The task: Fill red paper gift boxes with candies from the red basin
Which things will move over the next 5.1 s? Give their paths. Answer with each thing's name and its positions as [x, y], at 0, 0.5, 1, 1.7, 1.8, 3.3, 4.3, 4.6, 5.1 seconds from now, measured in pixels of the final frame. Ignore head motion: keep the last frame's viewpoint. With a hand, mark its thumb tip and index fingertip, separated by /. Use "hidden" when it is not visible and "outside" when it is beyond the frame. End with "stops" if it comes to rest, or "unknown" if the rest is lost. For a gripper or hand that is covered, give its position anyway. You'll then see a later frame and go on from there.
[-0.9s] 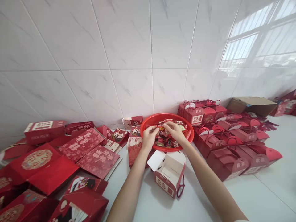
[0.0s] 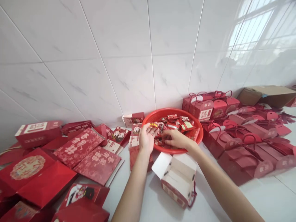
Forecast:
handful of wrapped candies: [154, 126] [153, 128] [154, 130] [156, 129] [156, 129] [158, 134] [184, 149] [184, 193] [184, 193]
left hand: [150, 125]/[149, 127] [150, 125]/[150, 126] [155, 123]/[156, 128] [155, 123]/[153, 123] [155, 123]/[153, 123] [158, 129]/[158, 125] [190, 156]/[192, 149] [190, 163]/[197, 157] [175, 182]/[177, 174]
right hand: [167, 143]/[161, 141] [167, 147]/[162, 144] [169, 128]/[166, 128] [167, 137]/[163, 134] [167, 140]/[162, 137] [173, 138]/[165, 138] [194, 142]/[189, 141] [192, 144]/[189, 145] [198, 178]/[187, 167]

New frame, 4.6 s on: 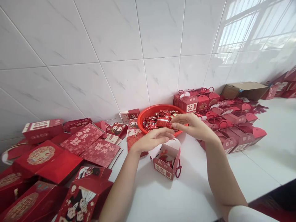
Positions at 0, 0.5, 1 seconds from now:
left hand: [171, 139]/[177, 136] [161, 155]/[163, 150] [167, 170]/[165, 164]
right hand: [171, 125]/[170, 127] [179, 152]/[171, 146] [173, 153]/[170, 140]

